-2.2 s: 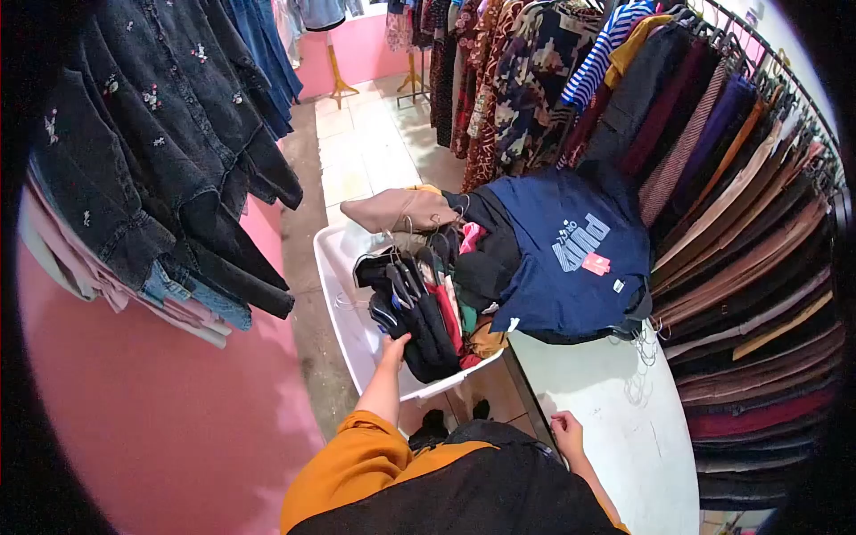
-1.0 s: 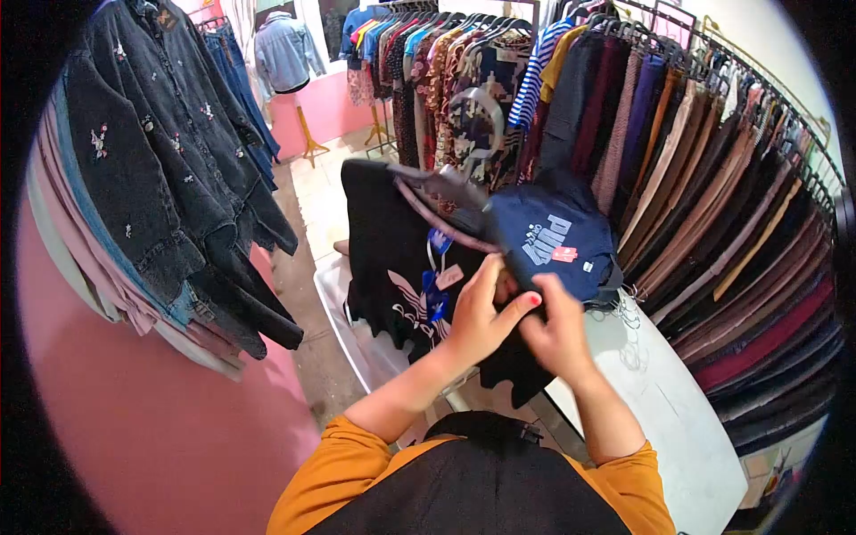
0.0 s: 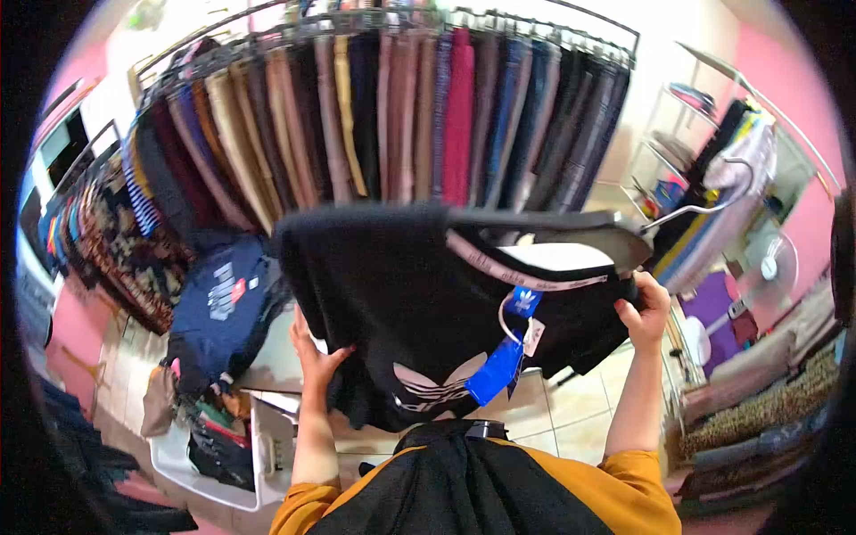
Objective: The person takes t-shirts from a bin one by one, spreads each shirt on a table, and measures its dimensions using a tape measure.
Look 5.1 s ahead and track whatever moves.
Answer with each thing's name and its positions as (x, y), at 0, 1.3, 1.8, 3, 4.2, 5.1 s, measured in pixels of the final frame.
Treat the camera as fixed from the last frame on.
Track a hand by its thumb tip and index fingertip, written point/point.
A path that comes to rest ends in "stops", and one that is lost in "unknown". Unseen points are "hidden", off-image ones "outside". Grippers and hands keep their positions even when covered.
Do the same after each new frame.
black Adidas t-shirt on hanger: (441, 341) (481, 338) (486, 329) stops
pink and black retractable tape measure: (637, 301) (637, 301) (637, 301) (545, 289) (584, 278) (459, 266)
left hand: (344, 343)/(303, 313) (428, 309)/(416, 288) (445, 307)/(426, 291) (544, 281)/(545, 281) (488, 257)/(487, 257) (362, 339)/(360, 339)
right hand: (616, 302)/(622, 286) (517, 289)/(521, 273) (566, 289)/(576, 278) (557, 277)/(553, 274) (582, 279)/(583, 277) (457, 272)/(455, 266)

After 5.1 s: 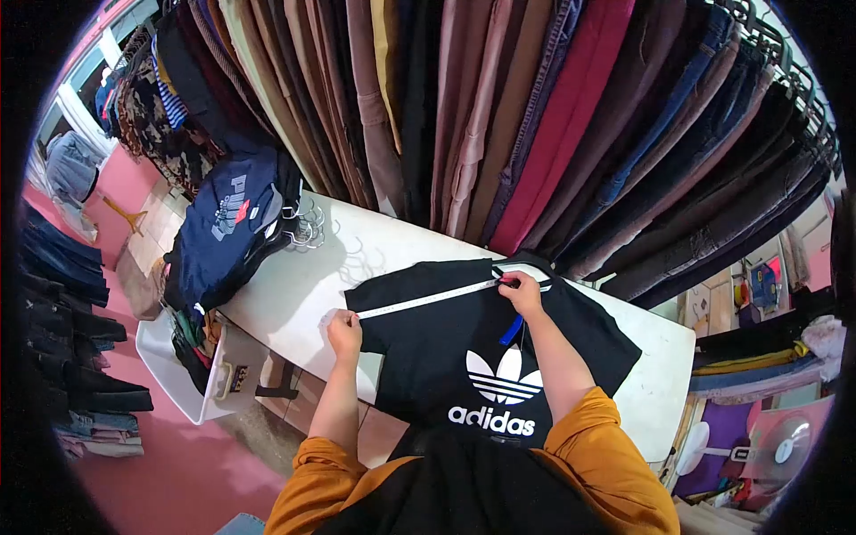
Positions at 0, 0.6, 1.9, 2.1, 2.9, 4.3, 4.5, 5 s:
black Adidas t-shirt on hanger: (498, 361) (498, 361) (498, 361) (498, 361) (458, 379) (582, 376) (595, 380) (595, 380)
pink and black retractable tape measure: (508, 281) (520, 298) (596, 414) (535, 411) (536, 310) (620, 402) (552, 407) (579, 398)
left hand: (353, 317)/(352, 316) (350, 319)/(350, 319) (413, 376)/(412, 374) (427, 395)/(417, 379) (336, 390)/(328, 379) (494, 385)/(485, 359) (536, 391)/(541, 388) (528, 375)/(528, 376)
right hand: (500, 288)/(503, 277) (514, 309)/(517, 293) (596, 412)/(592, 404) (541, 414)/(535, 403) (523, 330)/(530, 307) (613, 411)/(625, 387) (557, 417)/(554, 399) (575, 404)/(568, 392)

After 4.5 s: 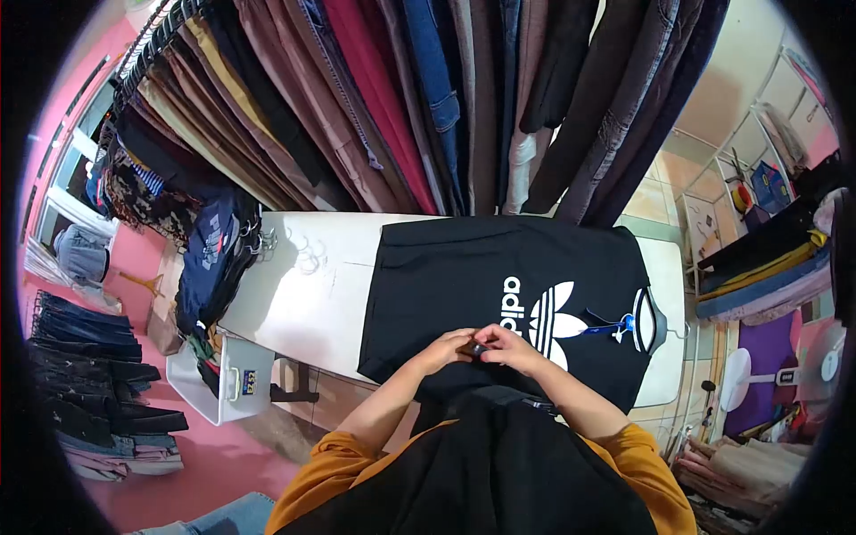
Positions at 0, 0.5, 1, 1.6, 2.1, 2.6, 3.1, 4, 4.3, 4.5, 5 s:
black Adidas t-shirt on hanger: (511, 308) (511, 308) (511, 308) (511, 308) (511, 308) (511, 308) (511, 308) (434, 367) (270, 440) (217, 496) (170, 516)
pink and black retractable tape measure: (477, 348) (505, 335) (655, 325) (652, 322) (655, 353) (735, 376) (669, 343) (682, 337) stops
left hand: (466, 335)/(476, 332) (456, 321)/(458, 321) (358, 298)/(362, 296) (362, 296)/(362, 297) (451, 308)/(452, 305) (452, 317)/(430, 287) (422, 334)/(392, 313) (390, 406)/(359, 385) (345, 451)/(297, 409) (301, 462)/(263, 444) (207, 454)/(187, 453)
right hand: (484, 358)/(480, 339) (505, 343)/(500, 331) (649, 325)/(652, 320) (646, 323)/(650, 318) (654, 362)/(651, 348) (726, 382)/(737, 370) (661, 348)/(672, 333) (500, 336)/(494, 325) (233, 493)/(220, 472) outside/(191, 524) (124, 500)/(118, 497)

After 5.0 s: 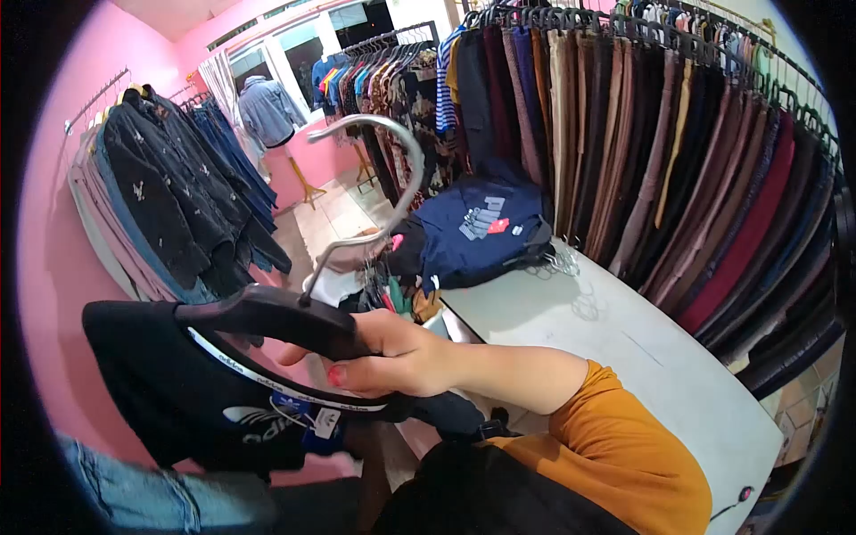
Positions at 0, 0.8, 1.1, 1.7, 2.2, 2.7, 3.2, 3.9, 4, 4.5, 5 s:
black Adidas t-shirt on hanger: (254, 401) (465, 234) stops
black t-shirt with small chest print on hanger: hidden hidden (367, 330) (370, 337) (346, 296) (391, 226) (603, 277) (589, 376) (591, 372) (592, 390) (609, 396)
left hand: (376, 381)/(339, 361) (391, 231)/(383, 215) (345, 281)/(337, 273) (368, 328)/(366, 330) (341, 265)/(338, 260) (339, 275)/(306, 256) (469, 301)/(473, 288) (530, 338)/(529, 325) (555, 336)/(559, 319) (600, 348)/(604, 321) (604, 353)/(607, 327)
right hand: (336, 381)/(295, 361) (547, 245)/(553, 244) (540, 268)/(549, 264) (460, 303)/(460, 301) (346, 289)/(349, 278) (406, 192)/(412, 178) (711, 386)/(728, 360) (687, 361)/(701, 346) (674, 386)/(686, 377) (673, 417)/(686, 409) (716, 432)/(723, 419)

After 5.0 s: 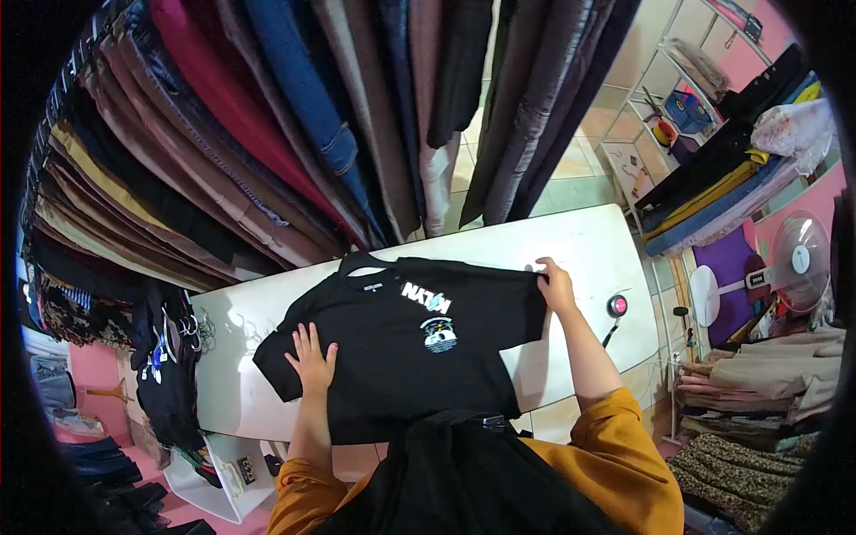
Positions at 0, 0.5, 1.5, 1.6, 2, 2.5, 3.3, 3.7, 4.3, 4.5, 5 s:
pink and black retractable tape measure: (617, 305) (617, 305) (512, 319) (549, 295) (579, 295) (473, 302) (371, 284) (496, 350) (535, 346) (489, 355) (390, 275)
left hand: (333, 347)/(310, 324) (436, 358)/(420, 327) (421, 311)/(420, 311) (398, 282)/(401, 284) (403, 268)/(398, 265) (298, 342)/(295, 347) (272, 376)/(269, 381) (305, 392)/(303, 393) (314, 389)/(312, 393) (335, 394)/(329, 389) (343, 434)/(330, 440)
right hand: (540, 284)/(537, 265) (570, 298)/(591, 277) (499, 327)/(505, 313) (536, 300)/(542, 293) (566, 295)/(576, 293) (466, 310)/(472, 290) (374, 291)/(386, 272) (493, 353)/(499, 340) (526, 346)/(532, 336) (483, 362)/(483, 348) (392, 291)/(387, 261)

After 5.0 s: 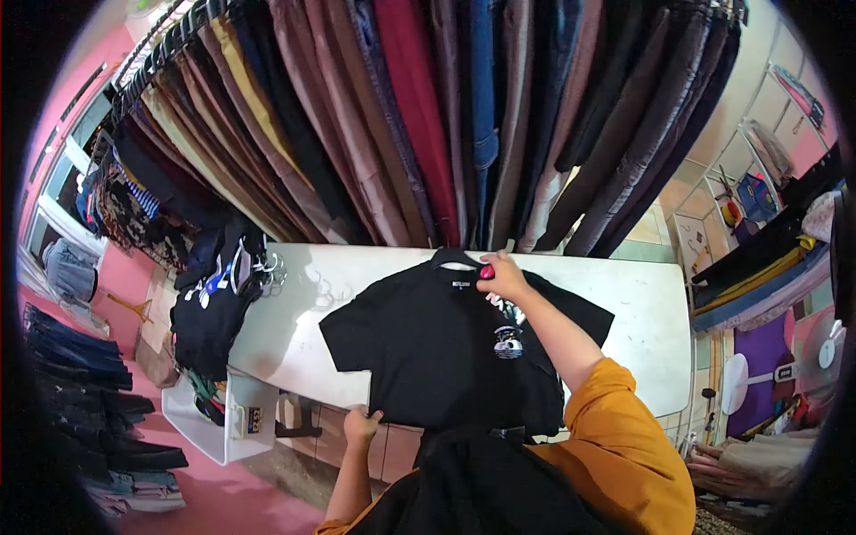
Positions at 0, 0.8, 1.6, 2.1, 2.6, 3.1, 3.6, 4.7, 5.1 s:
black t-shirt with small chest print on hanger: (461, 348) (469, 343) (504, 338) (504, 338) (504, 338) (504, 338) (504, 338) (375, 367) (293, 438)
pink and black retractable tape measure: (486, 272) (601, 366) (525, 358) (500, 365) (643, 337) (623, 339) (711, 345) (656, 395) (656, 395)
left hand: (381, 412)/(365, 414) (446, 292)/(434, 268) (453, 363)/(452, 349) (480, 367)/(482, 368) (365, 336)/(365, 338) (399, 332)/(399, 333) (420, 363)/(381, 341) (279, 445)/(277, 446) (284, 532)/(287, 532)
right hand: (480, 288)/(482, 261) (593, 369)/(603, 350) (518, 368)/(521, 352) (496, 374)/(499, 362) (636, 340)/(644, 337) (612, 345)/(618, 338) (697, 350)/(708, 336) (455, 347)/(459, 336) (235, 421)/(242, 413)

